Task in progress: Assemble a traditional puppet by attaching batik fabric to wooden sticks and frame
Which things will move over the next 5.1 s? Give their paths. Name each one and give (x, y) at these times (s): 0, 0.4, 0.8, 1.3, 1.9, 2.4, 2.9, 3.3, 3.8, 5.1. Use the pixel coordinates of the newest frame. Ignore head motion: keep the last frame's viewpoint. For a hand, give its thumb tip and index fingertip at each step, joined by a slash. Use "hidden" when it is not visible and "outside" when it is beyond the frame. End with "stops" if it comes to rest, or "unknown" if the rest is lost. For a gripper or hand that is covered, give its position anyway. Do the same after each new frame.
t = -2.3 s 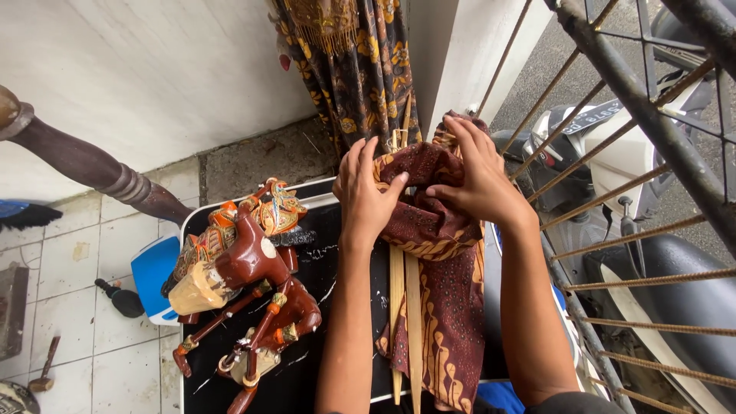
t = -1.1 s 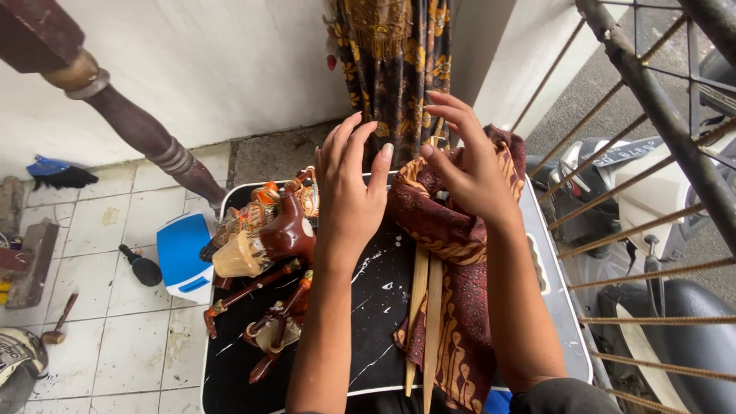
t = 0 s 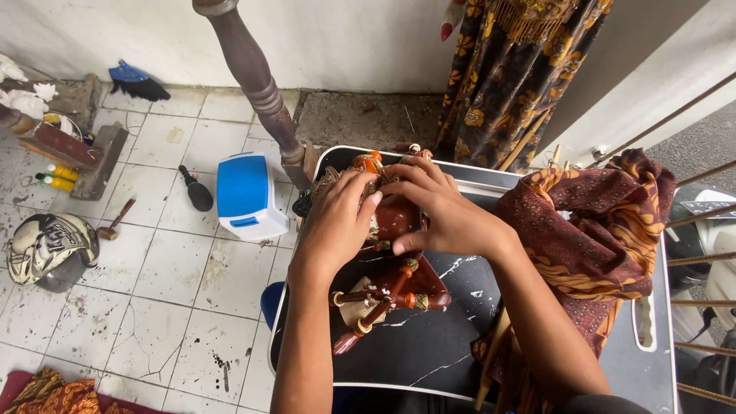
red-brown wooden puppet torso with arms: (391, 215) (388, 220) (407, 207) (473, 178) (448, 156) (483, 119) (581, 116) (603, 125) (557, 82) outside
left hand: (377, 190)/(376, 174) (379, 207)/(371, 188) (405, 224)/(382, 177) (461, 207)/(441, 162) (448, 194)/(416, 144) (474, 166)/(452, 114) (559, 202)/(576, 144) (552, 185)/(541, 128) (504, 151)/(506, 122) (657, 165)/(670, 151)
right hand: (387, 258)/(382, 194) (396, 250)/(382, 200) (429, 239)/(406, 185) (483, 205)/(535, 143) (461, 195)/(484, 120) (560, 161)/(545, 99) (611, 128)/(616, 95) (632, 134)/(637, 105) (619, 163)/(685, 97) outside

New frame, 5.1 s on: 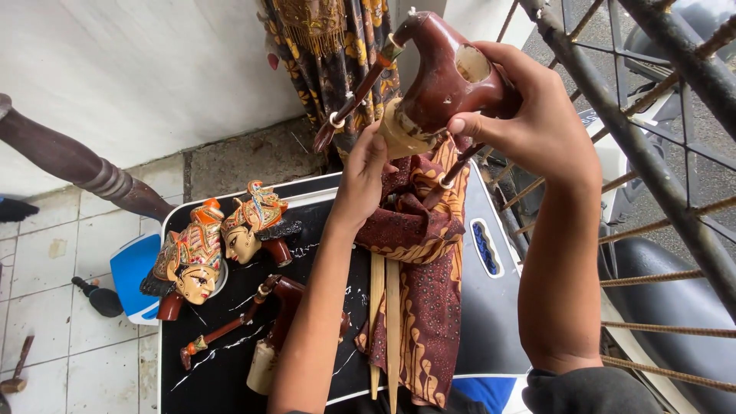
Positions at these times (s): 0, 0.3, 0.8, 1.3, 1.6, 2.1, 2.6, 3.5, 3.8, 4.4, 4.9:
red-brown wooden puppet torso with arms: (446, 87) (456, 90) (464, 87) (441, 128) (422, 140) (392, 143) (390, 140) (395, 137) (396, 139) (402, 137) (410, 138)
maroon batik puppet skirt: (412, 213) (412, 213) (403, 205) (401, 209) (379, 193) (348, 185) (344, 177) (349, 167) (350, 167) (357, 162) (365, 156)
left hand: (380, 141)/(397, 123) (392, 142)/(408, 121) (366, 157)/(360, 154) (370, 172)/(361, 178) (338, 159)/(333, 169) (312, 160)/(315, 162) (296, 165)/(308, 151) (325, 158)/(319, 146) (328, 155)/(313, 138) (322, 156)/(317, 144) (334, 160)/(323, 158)
right hand: (448, 125)/(464, 57) (451, 124)/(474, 67) (450, 114)/(485, 71) (427, 155)/(465, 132) (412, 170)/(448, 137) (390, 167)/(420, 145) (397, 152)/(415, 143) (400, 149)/(416, 141) (399, 152)/(412, 146) (421, 140)/(414, 137) (431, 139)/(417, 142)

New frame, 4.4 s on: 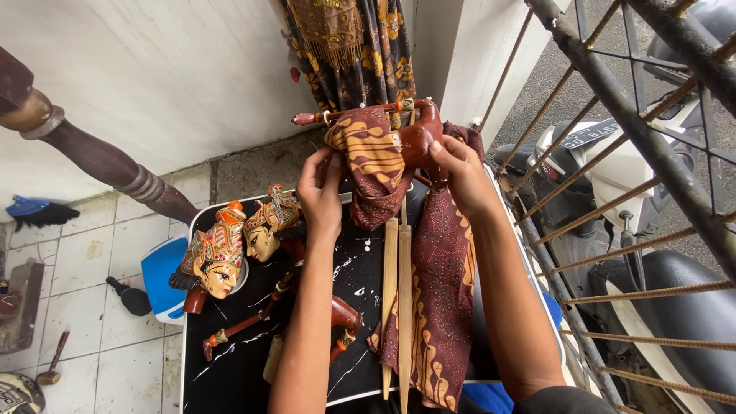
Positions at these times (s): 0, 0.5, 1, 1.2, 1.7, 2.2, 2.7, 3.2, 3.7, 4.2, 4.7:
red-brown wooden puppet torso with arms: (414, 141) (422, 142) (430, 144) (429, 144) (429, 143) (341, 156) (347, 157) (367, 154) (374, 149) (389, 144) (410, 149)
maroon batik puppet skirt: (370, 164) (378, 159) (383, 156) (383, 160) (382, 161) (384, 164) (386, 171) (380, 193) (378, 201) (379, 202) (381, 195)
left hand: (337, 159)/(333, 148) (349, 163)/(338, 161) (368, 172)/(345, 145) (343, 163)/(342, 144) (352, 160)/(339, 142) (355, 153)/(325, 136) (342, 147)/(332, 136) (380, 148)/(358, 124) (385, 143)/(364, 109) (413, 153)/(387, 98) (399, 180)/(389, 141)
right hand: (432, 143)/(426, 142) (442, 142)/(429, 147) (436, 137)/(423, 141) (439, 146)/(431, 147) (436, 142)/(425, 143) (413, 155)/(408, 142) (401, 163)/(399, 155) (377, 187)/(375, 129) (373, 184)/(387, 130) (380, 177)/(398, 120) (394, 172)/(414, 122)

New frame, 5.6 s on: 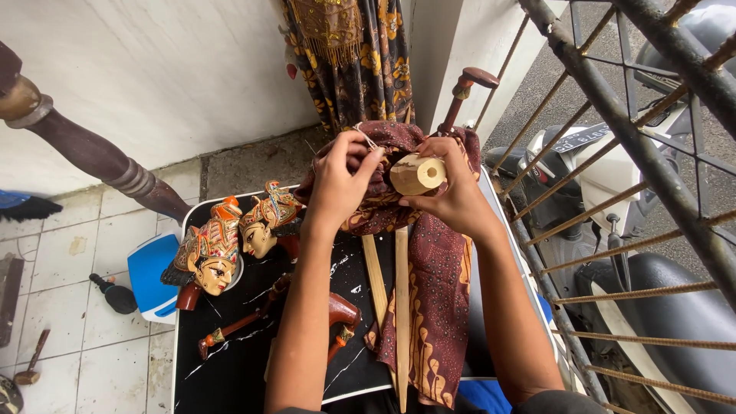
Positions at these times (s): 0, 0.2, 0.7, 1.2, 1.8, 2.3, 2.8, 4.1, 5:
red-brown wooden puppet torso with arms: (414, 176) (415, 174) (430, 165) (420, 148) (404, 187) (406, 198) stops
maroon batik puppet skirt: (379, 184) (381, 182) (386, 187) (377, 160) (380, 204) (383, 206) stops
thin white string: (368, 138) (382, 138) (402, 130) (402, 130) (383, 167) (383, 169) (378, 164) (371, 168) (364, 173)
left hand: (380, 152)/(365, 140) (385, 160)/(385, 133) (393, 178)/(399, 147) (375, 156)/(378, 142) (384, 184)/(377, 176) (383, 185)/(387, 169) (384, 172)/(384, 170) (352, 157)/(360, 167) (335, 165)/(329, 152)
right hand: (403, 201)/(423, 158) (401, 197)/(421, 155) (413, 189)/(438, 147) (399, 162)/(437, 130) (398, 209)/(405, 172) (405, 197)/(405, 168) (396, 171)/(390, 158) (403, 149)/(393, 136) (420, 160)/(414, 131)

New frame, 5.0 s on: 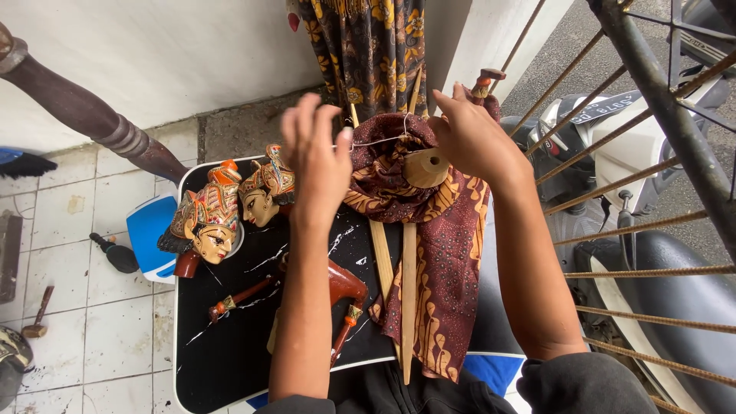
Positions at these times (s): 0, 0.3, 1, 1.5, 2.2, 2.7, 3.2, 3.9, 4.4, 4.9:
thin white string: (385, 139) (404, 133) (405, 131) (401, 131) (396, 132) (400, 130) (399, 136) (396, 161) (392, 157) (402, 151)
left hand: (344, 129)/(337, 114) (403, 145)/(403, 133) (403, 146)/(403, 131) (399, 140)/(402, 132) (393, 144)/(396, 137) (396, 145)/(398, 137) (398, 148)/(401, 139) (364, 181)/(361, 192) (351, 145)/(349, 165) (337, 116)/(351, 131)
right hand: (440, 126)/(434, 93) (422, 125)/(398, 118) (413, 114)/(404, 101) (407, 148)/(412, 125) (406, 131)/(402, 129) (413, 124)/(409, 130) (412, 139)/(405, 135) (441, 135)/(443, 142) (437, 132)/(436, 137) (459, 142)/(466, 144)

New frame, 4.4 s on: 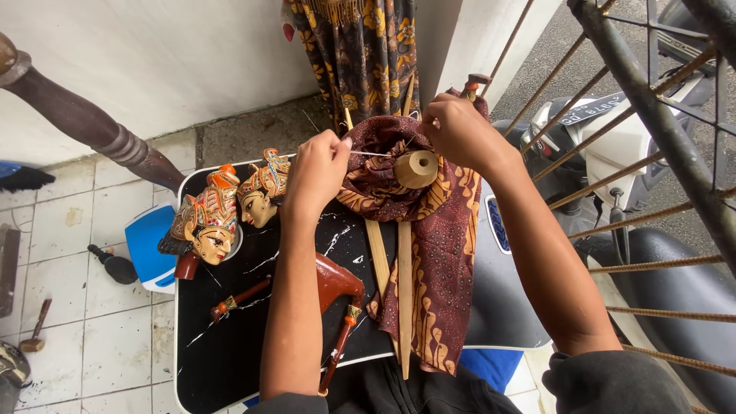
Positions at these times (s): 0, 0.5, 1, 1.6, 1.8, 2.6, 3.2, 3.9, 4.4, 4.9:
thin white string: (385, 154) (394, 148) (391, 149) (408, 148) (406, 152) (427, 141) (408, 149) (411, 148) (411, 143) (404, 153)
left hand: (346, 143)/(344, 163) (331, 115)/(345, 130) (316, 110)/(325, 127) (399, 150)/(406, 145) (399, 155)/(405, 154) (381, 163)/(381, 162) (388, 161)/(388, 162) (386, 158)/(383, 162) (391, 154)/(383, 158) (387, 160)/(380, 171)
right hand: (427, 130)/(427, 135) (448, 137)/(455, 140) (452, 146)/(462, 150) (424, 141)/(411, 140) (421, 145)/(414, 145) (487, 119)/(482, 124) (441, 149)/(430, 143) (434, 128)/(438, 140) (431, 125)/(436, 139) (428, 147)/(447, 162)

